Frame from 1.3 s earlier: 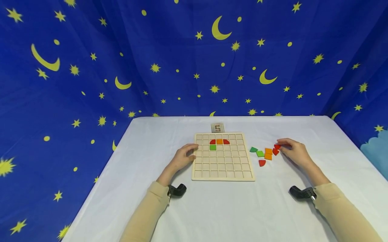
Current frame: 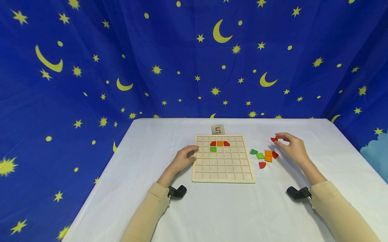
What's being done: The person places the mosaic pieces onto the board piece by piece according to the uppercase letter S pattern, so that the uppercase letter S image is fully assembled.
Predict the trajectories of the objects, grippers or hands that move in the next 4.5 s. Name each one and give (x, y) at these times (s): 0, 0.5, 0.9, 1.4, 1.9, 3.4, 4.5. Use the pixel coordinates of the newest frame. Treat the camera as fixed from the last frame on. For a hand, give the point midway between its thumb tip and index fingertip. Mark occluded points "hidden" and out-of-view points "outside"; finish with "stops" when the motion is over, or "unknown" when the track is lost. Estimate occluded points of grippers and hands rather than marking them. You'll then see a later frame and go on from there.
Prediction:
red quarter-circle piece: (274, 140) (241, 137) (218, 143) (214, 149) (213, 153) stops
right hand: (274, 138) (241, 136) (218, 141) (212, 148) (211, 152) (257, 136) (267, 149)

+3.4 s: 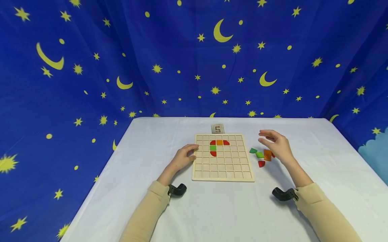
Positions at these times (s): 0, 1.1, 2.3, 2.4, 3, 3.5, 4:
orange square piece: (267, 153) (268, 152) (270, 147) (271, 143) (242, 143) (222, 148) (220, 154)
right hand: (257, 135) (267, 148) (269, 145) (270, 142) (242, 142) (221, 147) (218, 153)

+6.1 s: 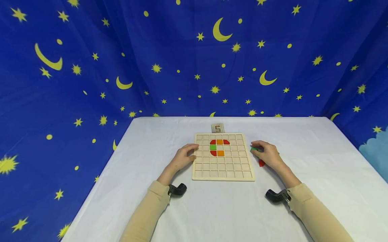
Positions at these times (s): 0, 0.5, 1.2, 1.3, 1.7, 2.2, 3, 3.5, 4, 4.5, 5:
dark green quarter-circle piece: (253, 149) (254, 148) (253, 147) (253, 146) (254, 146) (251, 140) (226, 153) stops
right hand: (251, 147) (251, 146) (250, 146) (251, 145) (252, 144) (249, 139) (224, 151) (223, 151) (236, 140) (266, 143) (260, 151)

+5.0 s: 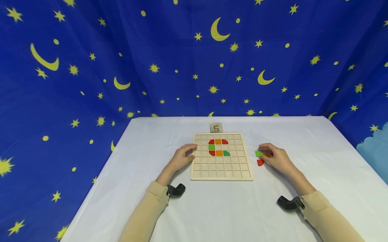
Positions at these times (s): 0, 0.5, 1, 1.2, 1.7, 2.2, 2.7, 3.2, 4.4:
light green square piece: (259, 153) (259, 153) (255, 143) (245, 146) (227, 148) (227, 153) (227, 158) stops
right hand: (259, 151) (260, 151) (255, 142) (245, 144) (228, 146) (227, 151) (226, 157) (226, 157) (263, 150)

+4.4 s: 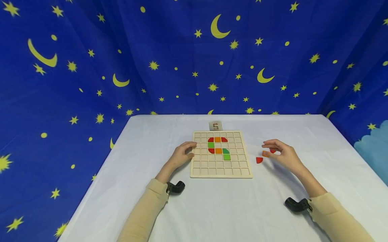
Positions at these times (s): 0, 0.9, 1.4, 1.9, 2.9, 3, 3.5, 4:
red quarter-circle piece: (259, 160) (259, 160) (258, 160) (246, 154) (227, 163) stops
right hand: (262, 148) (258, 159) (258, 157) (246, 153) (225, 163) stops

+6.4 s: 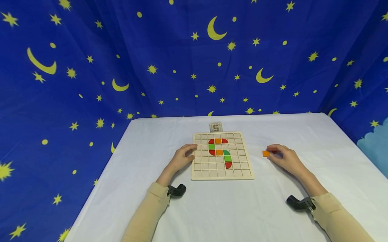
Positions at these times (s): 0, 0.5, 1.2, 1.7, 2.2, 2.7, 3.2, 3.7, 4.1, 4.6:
orange square piece: (266, 153) (267, 147) (243, 146) (225, 151) (221, 153) (220, 161) (220, 164) stops
right hand: (267, 152) (269, 147) (245, 144) (226, 149) (221, 152) (220, 160) (219, 164) (219, 164) (220, 160) (251, 142)

